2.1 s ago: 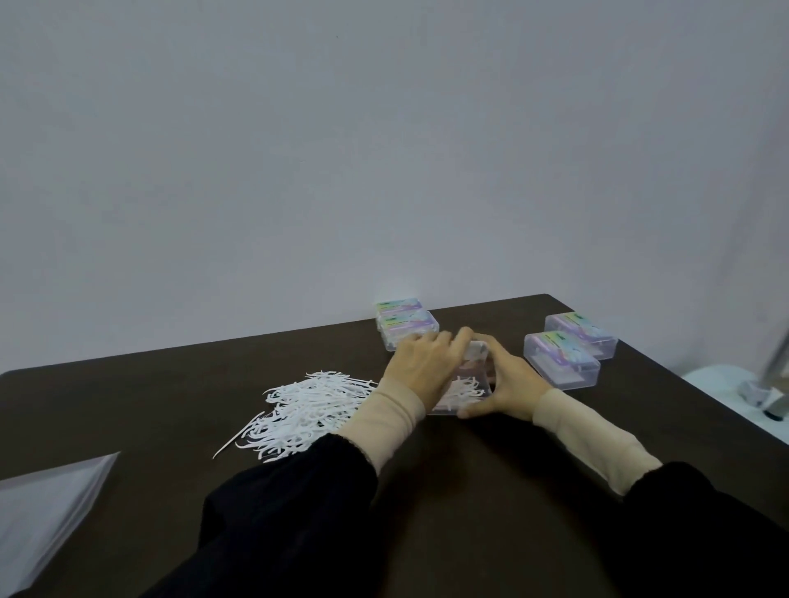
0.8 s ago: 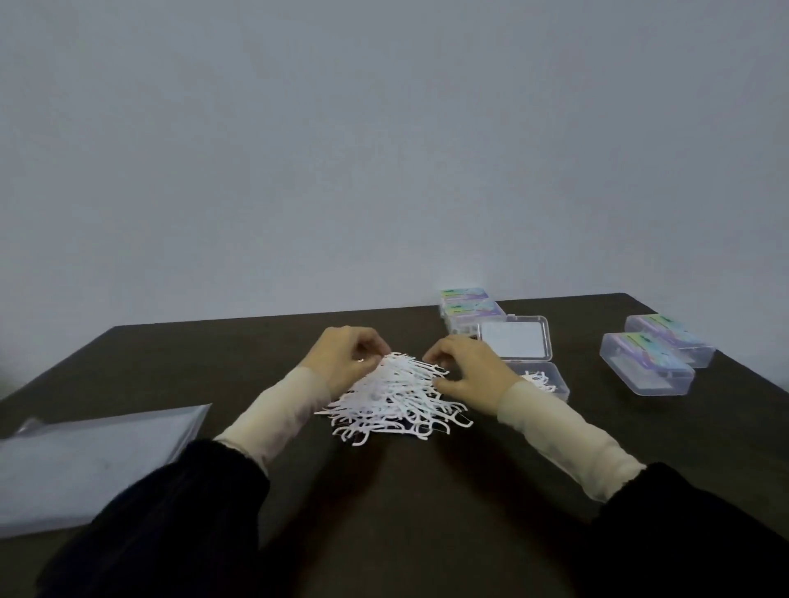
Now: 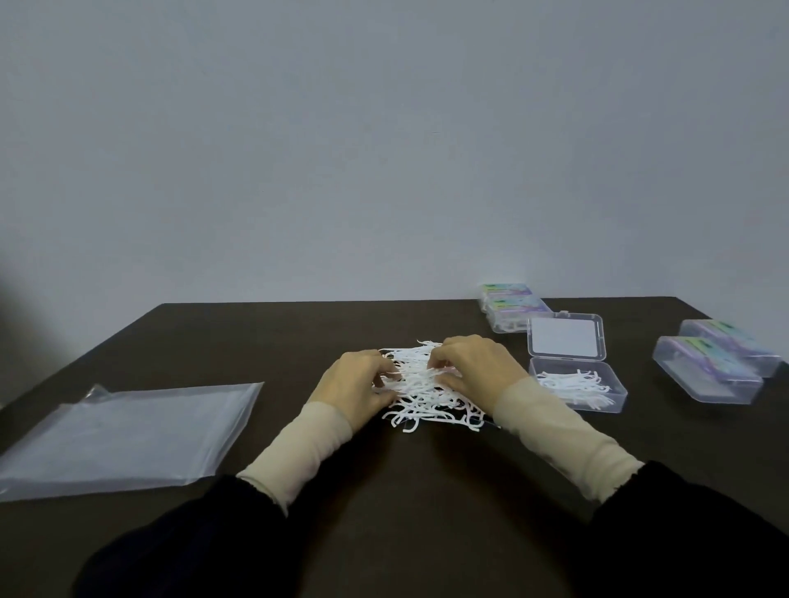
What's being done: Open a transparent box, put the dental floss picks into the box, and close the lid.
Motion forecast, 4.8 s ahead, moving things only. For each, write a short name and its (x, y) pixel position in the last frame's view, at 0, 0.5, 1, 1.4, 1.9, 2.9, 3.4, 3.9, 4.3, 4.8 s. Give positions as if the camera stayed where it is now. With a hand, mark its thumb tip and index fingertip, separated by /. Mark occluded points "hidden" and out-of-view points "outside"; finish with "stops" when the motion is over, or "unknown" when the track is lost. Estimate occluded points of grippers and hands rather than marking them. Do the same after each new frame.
small bunch of white floss picks: hidden (399, 355) (466, 316) (565, 341) (576, 367) (570, 382) hidden hidden hidden hidden
small bunch of white floss picks: hidden (437, 336) (530, 318) (571, 367) hidden hidden hidden hidden hidden hidden
left hand: (397, 387)/(398, 371) (390, 361)/(385, 358) (455, 331)/(453, 324) (556, 345)/(552, 343) (566, 365)/(566, 356) (561, 358)/(561, 354) (549, 357)/(556, 352) (536, 363)/(560, 363) (425, 357)/(441, 352) (422, 380)/(427, 362)
right hand: (430, 365)/(424, 356) (449, 340)/(448, 332) (544, 318)/(545, 305) (580, 358)/(576, 345) (589, 372)/(581, 359) (580, 377)/(576, 374) (566, 371)/(572, 382) (550, 371)/(550, 375) (483, 375)/(472, 364) (449, 372)/(444, 355)

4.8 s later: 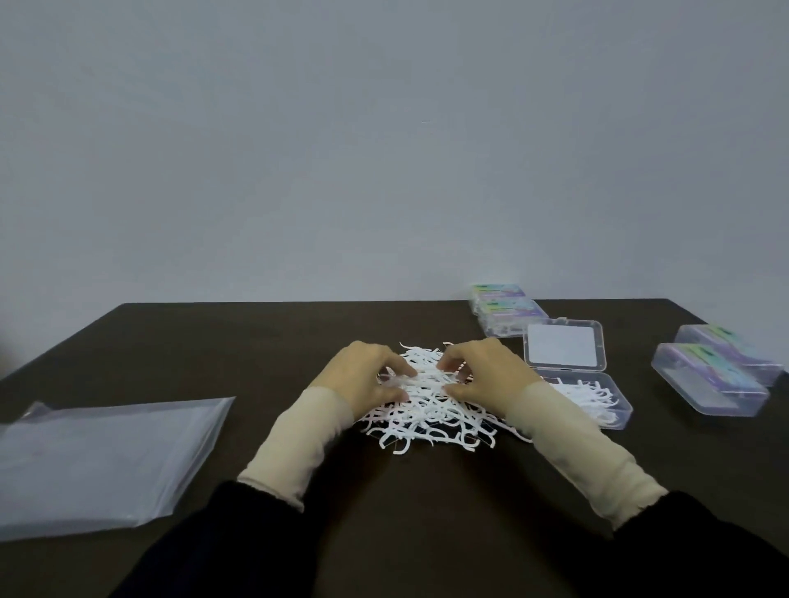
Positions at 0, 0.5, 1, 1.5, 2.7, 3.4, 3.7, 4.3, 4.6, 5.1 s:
small bunch of white floss picks: hidden (406, 361) (397, 341) (392, 317) (556, 337) (560, 362) (567, 385) hidden hidden hidden
small bunch of white floss picks: hidden (452, 357) (490, 344) (564, 374) hidden hidden hidden hidden hidden hidden
left hand: (411, 393)/(416, 372) (399, 355)/(407, 351) (389, 345)/(395, 336) (385, 322)/(386, 306) (555, 345)/(546, 335) (555, 364)/(548, 354) (563, 382)/(565, 372) (554, 372)/(559, 367) (551, 388)/(559, 366) (544, 362)/(561, 357)
right hand: (441, 383)/(435, 364) (455, 359)/(453, 355) (507, 344)/(504, 337) (577, 371)/(574, 367) (575, 361)/(569, 354) (594, 347)/(592, 346) (596, 371)/(588, 368) (583, 384)/(584, 381) (583, 392)/(575, 388) (552, 397)/(544, 396)

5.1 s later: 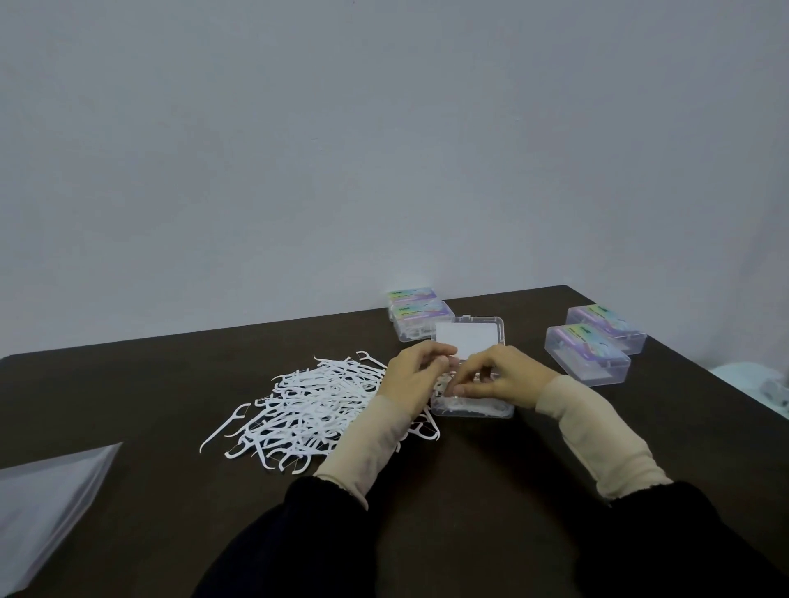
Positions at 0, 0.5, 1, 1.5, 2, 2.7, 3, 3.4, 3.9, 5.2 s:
small bunch of white floss picks: hidden hidden hidden hidden hidden hidden hidden hidden (297, 378) (455, 324)
small bunch of white floss picks: hidden hidden hidden hidden hidden hidden hidden (341, 387) (366, 347) (465, 376)
left hand: (443, 359)/(457, 353) (444, 335)/(459, 352) (440, 358)/(459, 357) (430, 332)/(456, 355) (424, 337)/(442, 341) (317, 464)/(316, 392) (310, 439)/(311, 395) (300, 405)/(309, 392) (294, 380)/(297, 372) (440, 338)/(437, 327)
right hand: (449, 392)/(444, 392) (457, 380)/(457, 374) (460, 367)/(453, 365) (456, 342)/(449, 341) (450, 372)/(443, 371) (355, 411)/(354, 357) (344, 391)/(337, 379) (348, 379)/(339, 375) (369, 349)/(363, 343) (482, 376)/(468, 367)

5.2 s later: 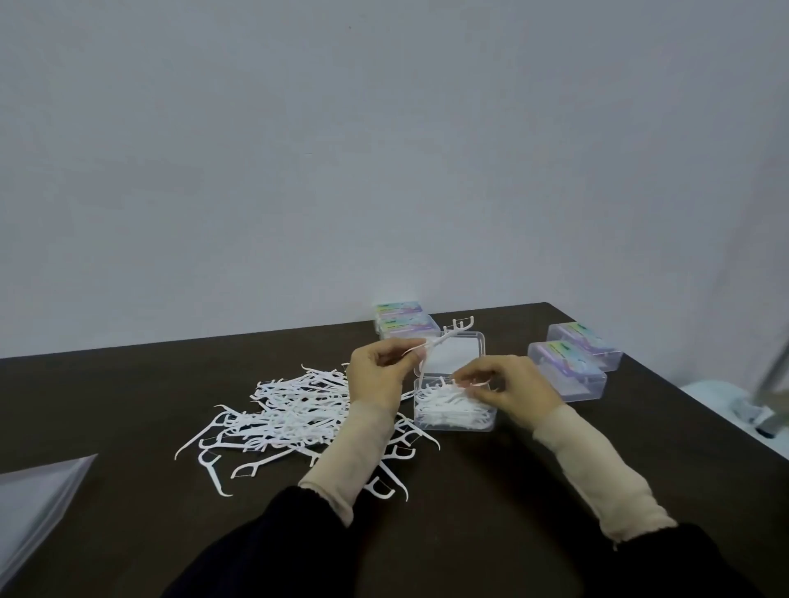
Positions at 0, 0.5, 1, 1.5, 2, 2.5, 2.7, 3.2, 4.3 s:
small bunch of white floss picks: (440, 338) (472, 384) (475, 385) (458, 376) (454, 389) hidden hidden hidden hidden
left hand: (425, 352)/(422, 341) (445, 373)/(447, 368) (444, 387)/(446, 386) (435, 374)/(442, 372) (435, 380)/(443, 374) (431, 380)/(428, 380) (431, 378)/(430, 371) (435, 375)/(426, 372) (282, 443)/(290, 405)
right hand: (465, 389)/(451, 380) (492, 351)/(494, 341) (488, 397)/(487, 385) (472, 374)/(466, 364) (467, 382)/(464, 373) (482, 377)/(478, 373) (485, 382)/(478, 380) (481, 381)/(470, 383) (310, 436)/(307, 395)

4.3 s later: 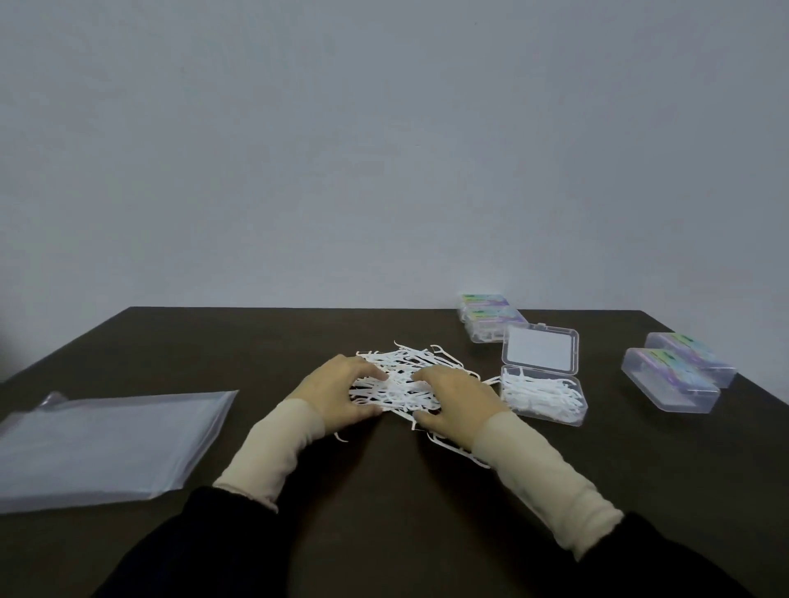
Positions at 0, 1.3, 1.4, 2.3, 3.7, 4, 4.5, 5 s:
pile of white floss picks: (402, 381) (419, 379) stops
small bunch of white floss picks: hidden (377, 342) (380, 338) (506, 326) (519, 343) (530, 359) (539, 373) (553, 379)
small bunch of white floss picks: hidden (486, 329) (505, 316) (553, 378) hidden hidden hidden hidden
left hand: (383, 406)/(389, 374) (380, 348)/(381, 334) (386, 346)/(386, 330) (514, 324)/(505, 311) (524, 338)/(518, 329) (535, 354)/(527, 343) (543, 375)/(550, 350) (528, 375)/(549, 342)
right hand: (411, 403)/(407, 367) (486, 328)/(489, 322) (511, 323)/(514, 316) (553, 391)/(542, 359) (562, 361)/(559, 358) (540, 380)/(542, 371) (551, 380)/(547, 368) (567, 381)/(567, 370)

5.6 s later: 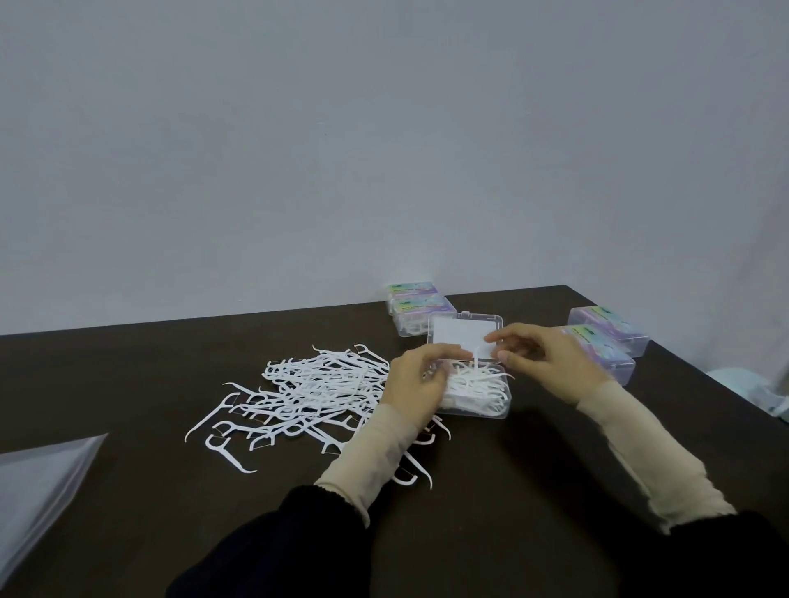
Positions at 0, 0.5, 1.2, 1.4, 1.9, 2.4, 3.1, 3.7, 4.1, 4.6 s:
clear plastic hinged box with colorful label: (469, 375) (469, 375) (471, 377) (470, 376) (470, 375) (471, 375) (470, 375) (493, 327) (475, 300) (462, 292)
left hand: (439, 369)/(471, 357) (433, 377)/(463, 350) (424, 371)/(442, 334) (419, 368)/(432, 334) (423, 367)/(427, 337) (435, 336)/(448, 342) (452, 361)/(450, 344) (402, 330)/(424, 311) (380, 308)/(405, 290) (377, 311)/(402, 293)
right hand: (494, 351)/(483, 337) (494, 341)/(491, 334) (492, 374)/(507, 370) (500, 392)/(503, 378) (491, 367)/(498, 364) (510, 318)/(490, 337) (466, 376)/(454, 356) (464, 333)/(492, 316) (459, 300)/(474, 294) (447, 294)/(458, 279)

